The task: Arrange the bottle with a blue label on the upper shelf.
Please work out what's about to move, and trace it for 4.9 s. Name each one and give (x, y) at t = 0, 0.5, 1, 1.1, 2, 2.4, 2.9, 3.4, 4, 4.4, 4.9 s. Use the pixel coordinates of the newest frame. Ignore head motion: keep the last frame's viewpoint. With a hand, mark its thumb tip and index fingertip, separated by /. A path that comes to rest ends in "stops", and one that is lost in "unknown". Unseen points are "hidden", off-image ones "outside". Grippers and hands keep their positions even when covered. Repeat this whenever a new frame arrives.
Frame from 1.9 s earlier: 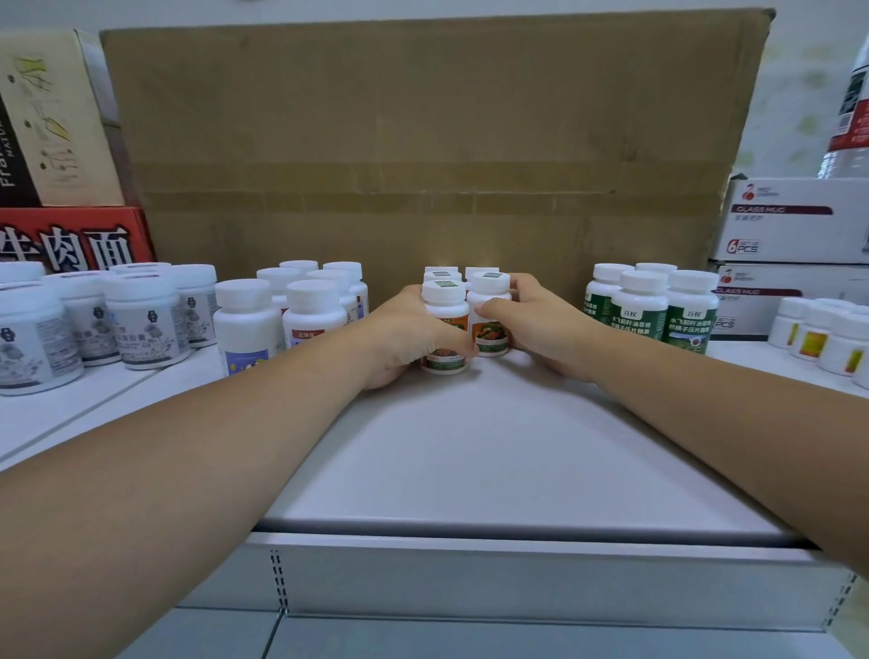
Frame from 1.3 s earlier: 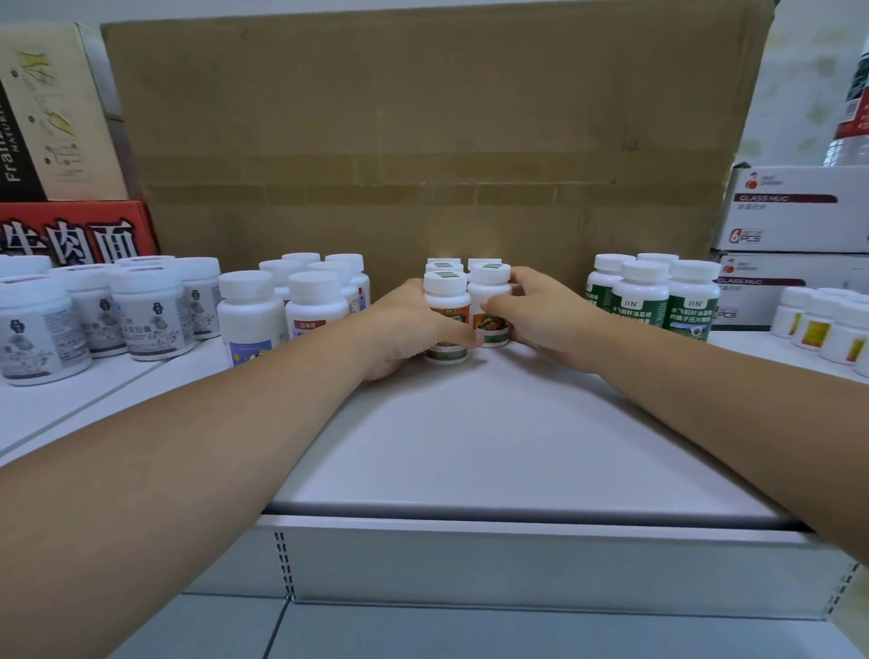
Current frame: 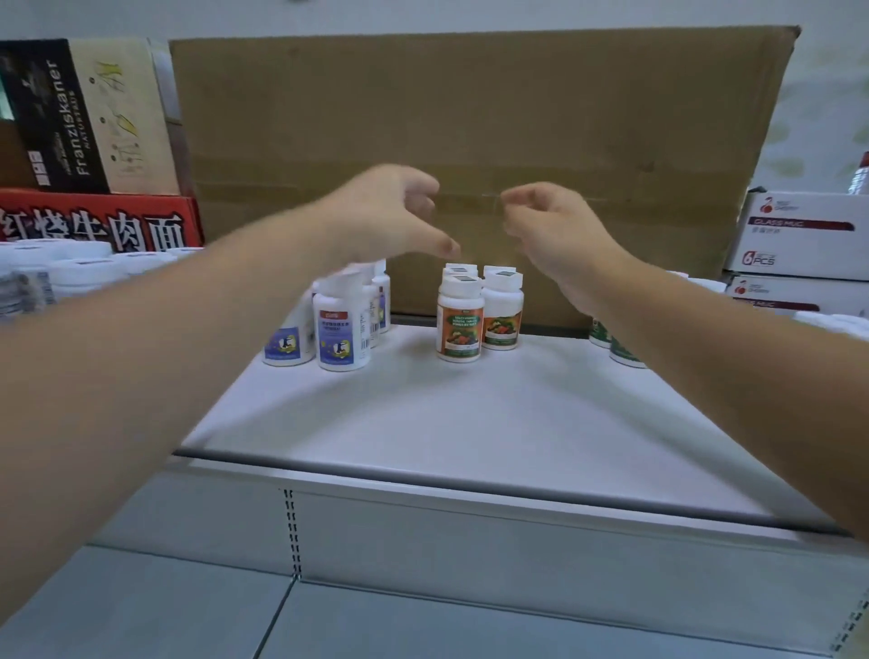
white bottle with blue label: (288, 340) (288, 340) (303, 324) (304, 325) (296, 319) (308, 319) stops
left hand: (459, 251)/(435, 185) (323, 281)/(294, 222) (322, 254)/(322, 246) (329, 257)/(321, 238) (303, 331)/(329, 269) (315, 344)/(325, 277) (307, 341)/(325, 273) (310, 346)/(349, 280) (302, 343)/(349, 283) (306, 211)/(315, 222) (337, 239)/(334, 251)
right hand: (508, 214)/(499, 194) (362, 229)/(364, 246) (368, 259)/(366, 266) (369, 263)/(361, 271) (285, 242)/(310, 267) (291, 314)/(330, 291) (320, 308)/(341, 290) (298, 328)/(312, 293) (310, 340)/(292, 305) (332, 236)/(324, 275) (352, 217)/(369, 263)

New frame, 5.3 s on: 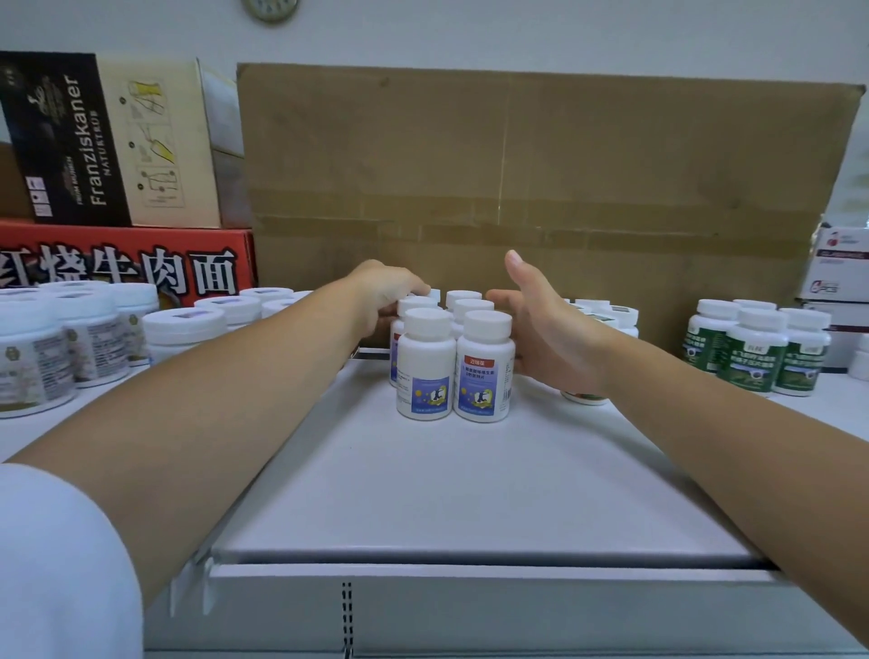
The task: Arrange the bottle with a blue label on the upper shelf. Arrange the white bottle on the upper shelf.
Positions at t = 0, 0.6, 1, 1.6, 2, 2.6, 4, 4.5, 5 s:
white bottle with blue label: (425, 364) (425, 364) (425, 364) (425, 364) (425, 364) (427, 366) (432, 336) stops
white bottle with blue and red label: (485, 367) (485, 367) (485, 367) (485, 367) (485, 367) (486, 367) (457, 348) stops
white jar with grey label: (185, 332) (185, 332) (185, 332) (185, 332) (185, 332) (185, 332) (185, 332) (185, 332) (175, 367)
white jar with grey label: (287, 326) (287, 326) (287, 326) (287, 326) (287, 326) (287, 326) (287, 326) (287, 326) (277, 350)
left hand: (427, 296)/(419, 298) (426, 307)/(425, 302) (424, 293)/(419, 296) (429, 272)/(435, 289) (487, 260)/(443, 270) (455, 387)/(434, 301) (232, 335)/(244, 246) (200, 315)/(254, 254) (205, 375)/(259, 322)
right hand: (498, 258)/(465, 301) (494, 260)/(449, 309) (491, 264)/(457, 305) (482, 288)/(448, 313) (461, 293)/(454, 302) (460, 347)/(468, 287) (260, 266)/(313, 259) (235, 271)/(338, 271) (260, 327)/(234, 316)

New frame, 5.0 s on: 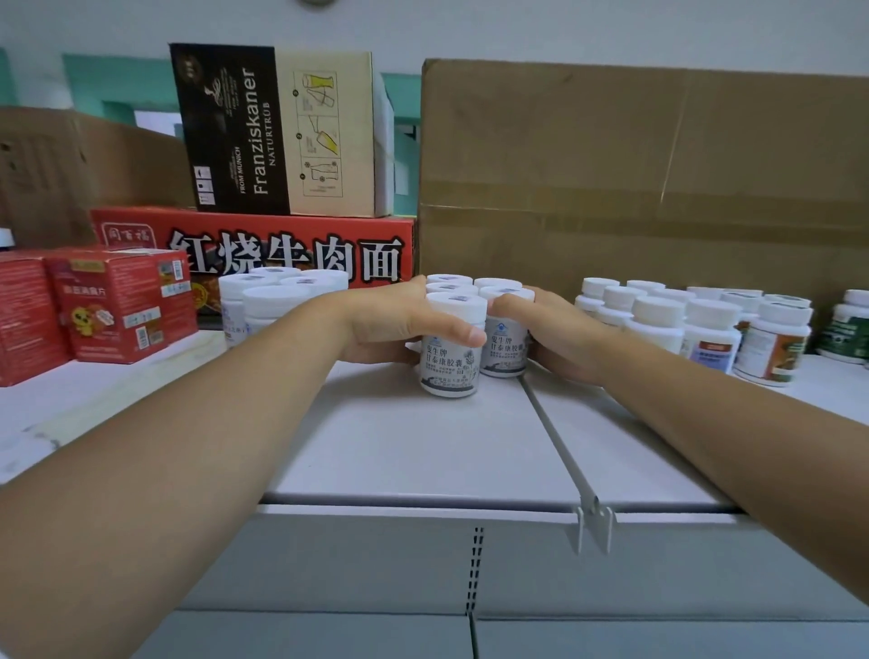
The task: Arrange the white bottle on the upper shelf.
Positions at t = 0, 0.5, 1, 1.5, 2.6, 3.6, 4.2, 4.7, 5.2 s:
white jar with gold label: (276, 307) (276, 307) (276, 307) (276, 307) (276, 307) (276, 307) (269, 340) (286, 341) (292, 341)
left hand: (478, 354)/(494, 307) (473, 358)/(500, 311) (467, 365)/(500, 313) (463, 381)/(492, 313) (459, 354)/(457, 294) (264, 313)/(299, 220) (251, 340)/(264, 301) (245, 362)/(266, 262) (250, 367)/(257, 260)
right hand: (483, 312)/(453, 301) (480, 325)/(450, 301) (479, 352)/(453, 320) (483, 362)/(457, 327) (486, 319)/(500, 254) (313, 233)/(335, 246) (260, 278)/(283, 298) (278, 253)/(291, 281) (298, 255)/(285, 283)

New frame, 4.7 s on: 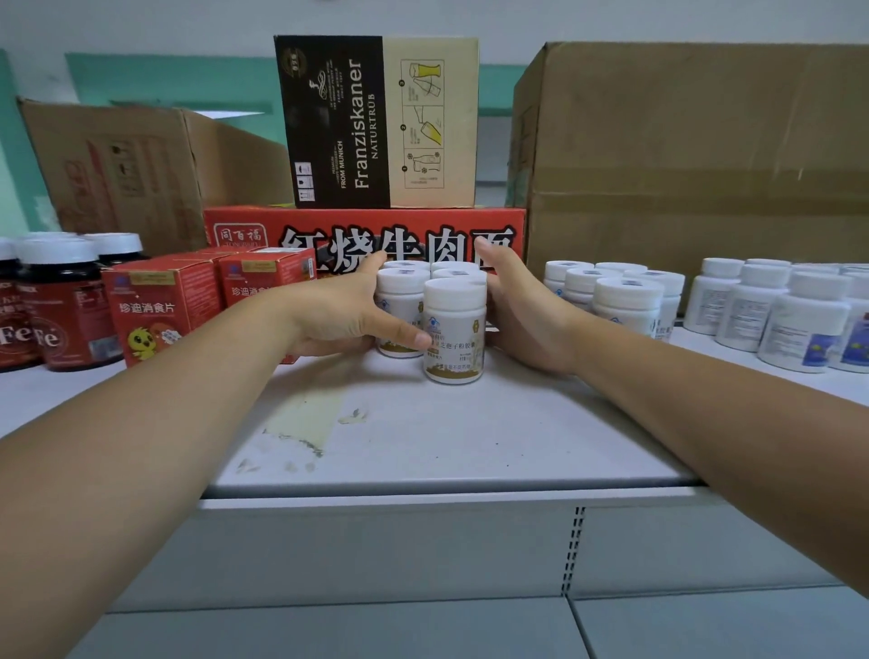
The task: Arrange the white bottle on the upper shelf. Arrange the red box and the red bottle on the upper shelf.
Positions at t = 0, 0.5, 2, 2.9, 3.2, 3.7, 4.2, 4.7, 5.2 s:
white jar with gold label: (454, 333) (464, 332) (477, 322) stops
small red box with yellow cartoon: (160, 314) (160, 314) (160, 314) (198, 330) (195, 328) (195, 328) (195, 325) (190, 326) (180, 329)
small red box with yellow cartoon: (262, 276) (262, 276) (262, 276) (265, 312) (256, 312) (256, 311) (259, 310) (256, 312) (244, 313)
left hand: (425, 356)/(402, 255) (454, 359)/(390, 254) (393, 233)/(373, 176) (171, 300)/(197, 224) (178, 333)/(221, 266) (200, 332)/(231, 265) (209, 333)/(226, 267) (200, 342)/(218, 262) (203, 341)/(217, 258)
right hand: (457, 244)/(427, 274) (465, 246)/(427, 276) (428, 175)/(420, 174) (257, 263)/(285, 264) (254, 284)/(275, 270) (244, 275)/(289, 260) (247, 264)/(294, 257) (245, 270)/(289, 262) (226, 269)/(279, 262)

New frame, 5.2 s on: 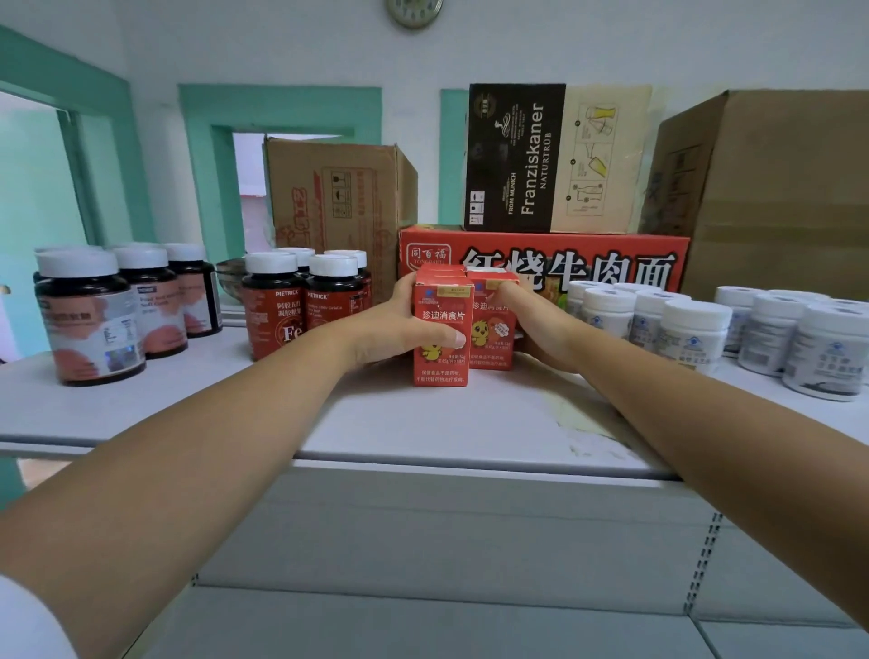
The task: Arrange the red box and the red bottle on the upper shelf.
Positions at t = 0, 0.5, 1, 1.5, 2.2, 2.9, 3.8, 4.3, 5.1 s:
small red box with yellow cartoon: (441, 334) (441, 333) (461, 322) stops
small red box with yellow cartoon: (493, 323) (490, 323) (311, 304) stops
red Fe bottle with white cap: (334, 295) (334, 295) (334, 295) (334, 295) (334, 310) (319, 310) (325, 310) (322, 302) (322, 302)
left hand: (472, 346)/(442, 275) (472, 343)/(439, 275) (402, 229)/(379, 168) (301, 270)/(268, 193) (287, 319)/(274, 254) (293, 331)/(299, 276) (290, 336)/(294, 273) (277, 242)/(237, 171) (5, 288)/(68, 196)
right hand: (472, 285)/(481, 279) (482, 287)/(496, 267) (416, 179)/(403, 177) (305, 206)/(340, 208) (331, 289)/(347, 270) (314, 291)/(322, 267) (308, 276)/(344, 264) (296, 200)/(324, 170) (147, 230)/(190, 234)

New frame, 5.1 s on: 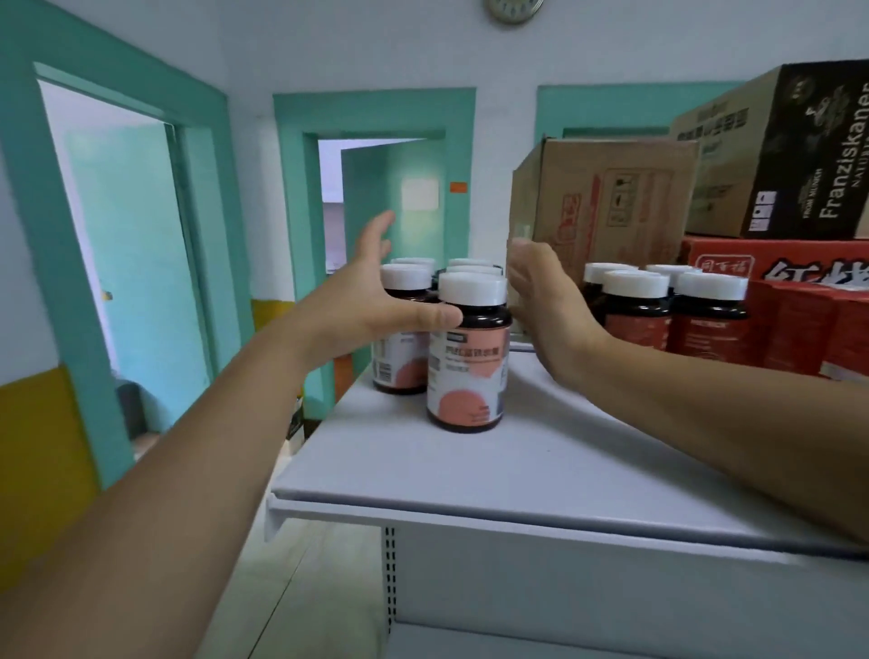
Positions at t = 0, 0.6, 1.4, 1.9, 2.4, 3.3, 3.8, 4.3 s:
left hand: (467, 326)/(404, 208) (453, 332)/(403, 233) (455, 332)/(383, 238) (450, 333)/(389, 248) (456, 343)/(389, 243) (464, 357)/(390, 248) (463, 354)/(389, 247) (458, 355)/(381, 245)
right hand: (502, 247)/(487, 248) (484, 267)/(452, 278) (487, 262)/(445, 276) (485, 262)/(446, 274) (498, 274)/(463, 273) (490, 299)/(447, 313) (489, 295)/(437, 299) (499, 290)/(451, 292)

